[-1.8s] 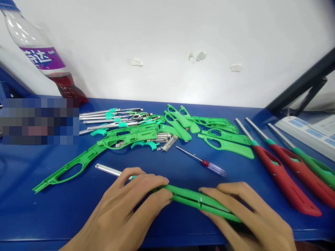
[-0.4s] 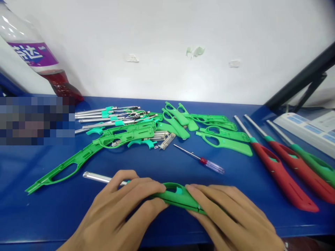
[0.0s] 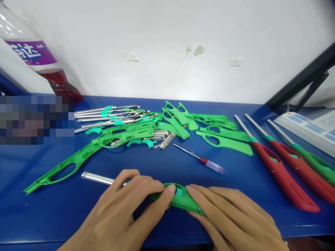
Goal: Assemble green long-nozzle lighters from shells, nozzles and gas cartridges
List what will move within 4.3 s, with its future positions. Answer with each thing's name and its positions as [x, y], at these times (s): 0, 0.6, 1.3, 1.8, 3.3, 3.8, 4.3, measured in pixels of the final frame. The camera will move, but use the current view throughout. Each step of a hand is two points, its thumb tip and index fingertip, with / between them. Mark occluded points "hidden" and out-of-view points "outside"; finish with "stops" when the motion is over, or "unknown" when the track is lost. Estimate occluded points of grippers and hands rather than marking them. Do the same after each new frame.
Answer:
green long-nozzle lighter: [170, 195] [169, 196] [173, 190] [170, 193] [174, 200] [174, 205] [177, 207]
left hand: [149, 211]/[173, 194] [144, 195]/[166, 191] [160, 192]/[167, 174] [160, 189]/[164, 185] [137, 193]/[161, 186] [144, 197]/[164, 192] [142, 211]/[166, 192]
right hand: [200, 210]/[187, 194] [199, 212]/[194, 191] [209, 206]/[200, 193] [212, 209]/[206, 195] unknown

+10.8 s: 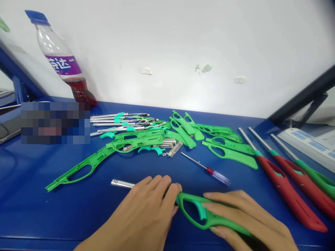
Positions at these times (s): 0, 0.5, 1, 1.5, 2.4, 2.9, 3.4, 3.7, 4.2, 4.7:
green long-nozzle lighter: [188, 204] [188, 204] [189, 203] [184, 202] [174, 204] [173, 214] [166, 201] stops
tiny silver screw: [198, 162] [198, 162] [198, 162] [198, 162] [198, 162] [198, 162] [196, 159] [200, 154] [225, 177] [223, 190]
left hand: [163, 211]/[180, 196] [169, 205]/[181, 193] [182, 214]/[182, 187] [182, 208]/[181, 191] [174, 206]/[186, 192] [194, 232]/[191, 198] [181, 208]/[182, 183] [178, 205]/[180, 182] stops
right hand: [216, 221]/[206, 208] [214, 218]/[205, 203] [211, 218]/[205, 198] [229, 207]/[217, 191] [237, 192]/[222, 185] [205, 159]/[202, 159] [197, 157]/[198, 160] [203, 152]/[203, 157] [231, 175]/[227, 178] [223, 181]/[229, 196]

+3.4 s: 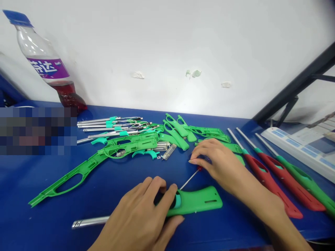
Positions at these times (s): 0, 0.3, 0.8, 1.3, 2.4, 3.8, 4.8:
tiny silver screw: [189, 161] [193, 157] [216, 177] [215, 190] hidden hidden [216, 191]
right hand: [190, 159]/[191, 163] [195, 155]/[195, 159] [221, 175]/[218, 178] [215, 182]/[220, 195] [214, 185]/[222, 200] [212, 186]/[221, 202] [210, 175]/[207, 166]

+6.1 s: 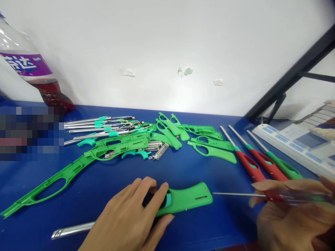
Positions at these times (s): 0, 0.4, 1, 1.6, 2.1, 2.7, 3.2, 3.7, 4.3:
screwdriver with red and clear purple handle: hidden hidden [254, 189] [254, 188] [248, 185] [241, 181] [226, 172] [234, 174] [235, 181]

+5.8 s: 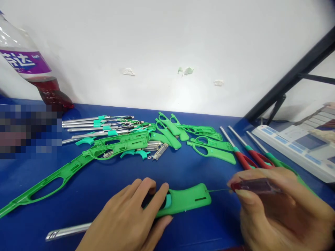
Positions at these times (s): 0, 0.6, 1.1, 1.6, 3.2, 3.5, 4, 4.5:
right hand: [229, 178]/[250, 172] [228, 179]/[261, 169] [227, 179]/[266, 163] [230, 182]/[267, 166] [240, 187]/[258, 165] [228, 181]/[266, 169] [240, 182]/[260, 167] [239, 183]/[253, 168]

